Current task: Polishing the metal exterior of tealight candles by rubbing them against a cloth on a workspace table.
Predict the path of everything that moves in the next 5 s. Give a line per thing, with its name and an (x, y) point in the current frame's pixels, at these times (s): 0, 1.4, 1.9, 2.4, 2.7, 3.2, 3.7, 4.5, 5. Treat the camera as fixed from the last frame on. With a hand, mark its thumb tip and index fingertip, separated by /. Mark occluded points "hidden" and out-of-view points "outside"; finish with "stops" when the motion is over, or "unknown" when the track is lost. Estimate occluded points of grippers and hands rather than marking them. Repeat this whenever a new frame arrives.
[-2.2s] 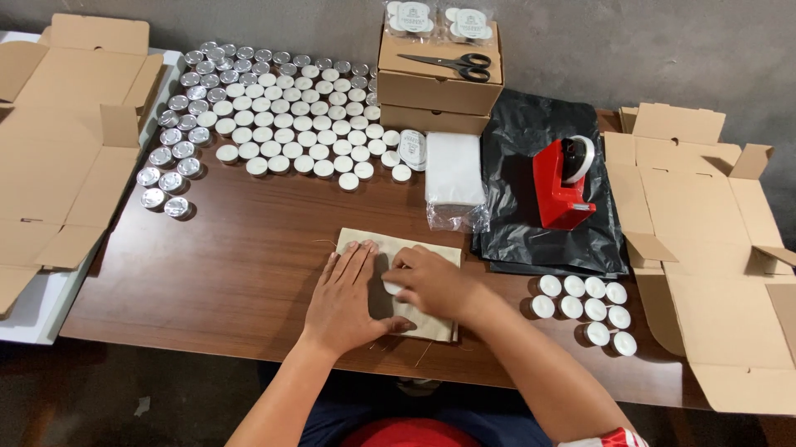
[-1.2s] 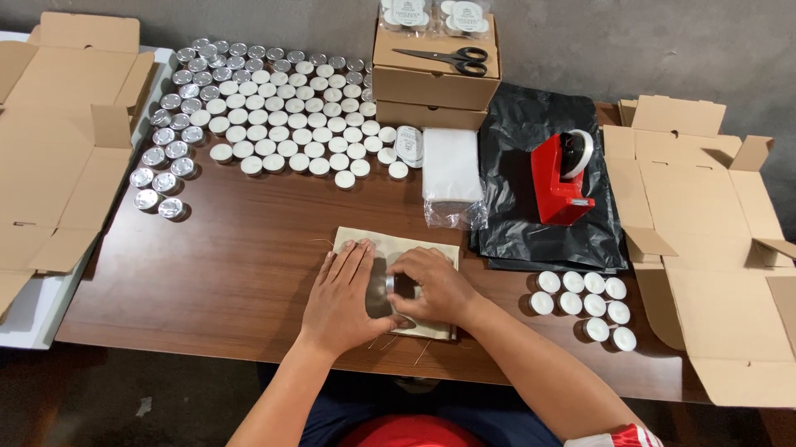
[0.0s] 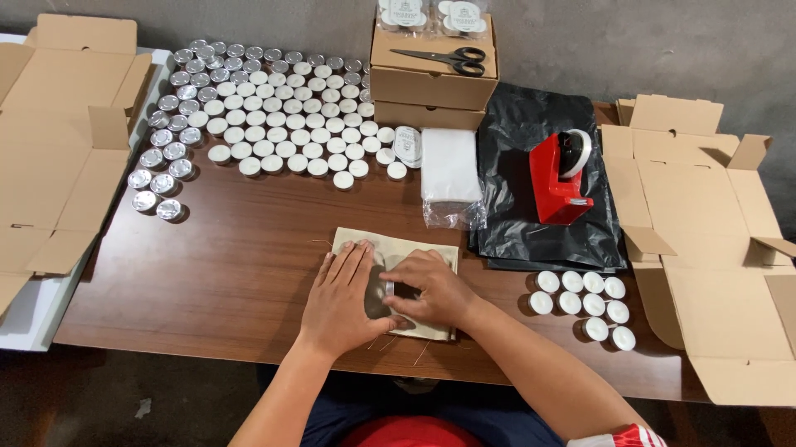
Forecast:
white tealight candle in metal cup: (389, 289) (390, 272) (388, 272) (386, 271) (389, 287) (388, 291) (388, 292) (388, 272) (387, 273)
right hand: (385, 300)/(382, 279) (386, 283)/(386, 262) (381, 285)/(381, 264) (383, 273)/(382, 261) (384, 296)/(382, 277) (384, 302)/(386, 281) (383, 303)/(381, 280) (388, 272)/(381, 261) (384, 275)/(380, 267)

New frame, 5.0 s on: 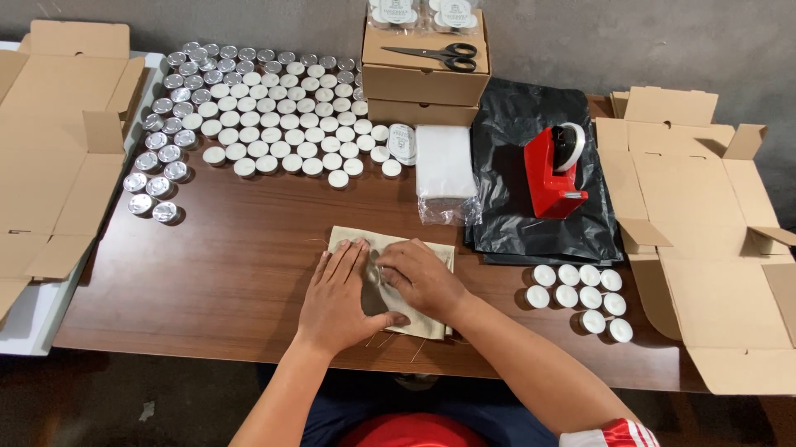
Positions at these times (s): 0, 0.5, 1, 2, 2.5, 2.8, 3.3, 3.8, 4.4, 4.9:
white tealight candle in metal cup: (383, 271) (385, 269) (384, 276) (384, 289) (386, 284) (387, 266) stops
right hand: (380, 273)/(375, 265) (380, 276)/(378, 261) (379, 283)/(376, 267) (380, 300)/(376, 278) (380, 298)/(381, 278) (381, 267)/(382, 258) (384, 268)/(381, 262) (384, 269)/(380, 252) (385, 262)/(380, 253) (383, 274)/(382, 252)

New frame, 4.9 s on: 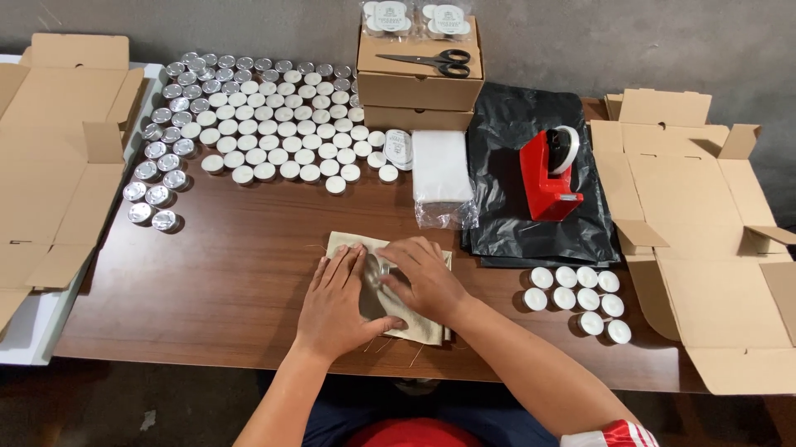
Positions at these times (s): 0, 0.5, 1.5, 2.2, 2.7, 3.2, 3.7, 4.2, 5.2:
white tealight candle in metal cup: (384, 268) (384, 279) (384, 288) (384, 284) (402, 265) (402, 263) (404, 261) (407, 256) (384, 273)
right hand: (381, 278)/(379, 257) (378, 288)/(381, 272) (376, 300)/(381, 279) (381, 301)/(375, 273) (392, 277)/(394, 258) (396, 272)/(395, 253) (398, 271)/(401, 253) (401, 262)/(404, 243) (379, 285)/(380, 262)

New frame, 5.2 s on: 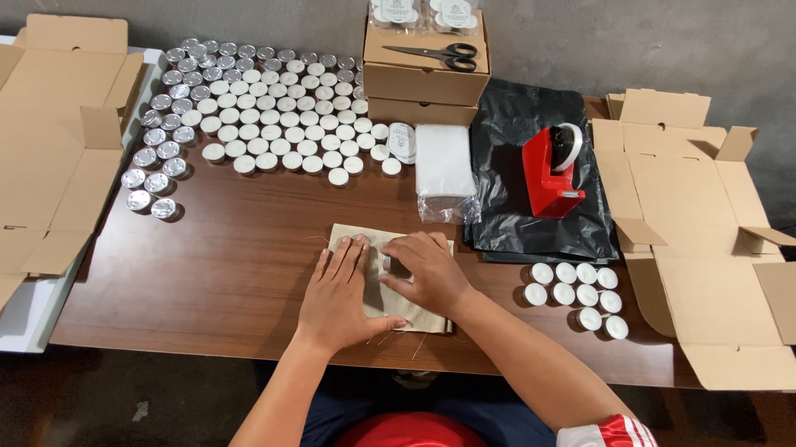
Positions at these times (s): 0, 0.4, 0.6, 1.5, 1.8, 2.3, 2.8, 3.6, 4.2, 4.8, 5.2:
white tealight candle in metal cup: (388, 264) (389, 263) (388, 270) (388, 263) (384, 280) (443, 266) (553, 323) (573, 317) stops
white tealight candle in metal cup: (337, 176) (337, 176) (337, 176) (337, 176) (337, 176) (337, 176) (337, 176) (337, 176) (333, 190) (388, 268) (389, 269)
left hand: (407, 330)/(367, 248) (407, 330)/(368, 249) (406, 329)/(367, 249) (408, 330)/(367, 250) (410, 331)/(368, 249) (407, 327)/(366, 247) (402, 325)/(367, 244) (354, 247)/(341, 220) (340, 199)/(334, 191) (397, 306)/(371, 248) (402, 313)/(365, 246)
right hand: (382, 277)/(383, 254) (385, 270)/(382, 257) (383, 282)/(385, 263) (385, 266)/(381, 260) (379, 293)/(376, 273) (465, 254)/(424, 250) (544, 332)/(547, 327) (414, 327)/(419, 318) (414, 326)/(417, 313) (420, 308)/(417, 292) (389, 279)/(381, 262)

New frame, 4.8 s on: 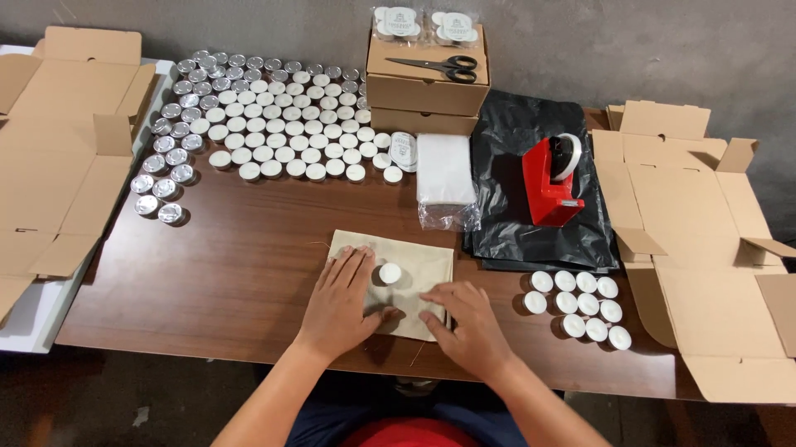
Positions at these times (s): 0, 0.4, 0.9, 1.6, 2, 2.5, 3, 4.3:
right hand: (421, 313)/(418, 297) (391, 284)/(383, 267) (376, 282)/(404, 274) (376, 293)/(394, 271) (378, 288)/(393, 268) (380, 288)/(390, 269) (381, 293)/(390, 269) (392, 282)/(393, 255)

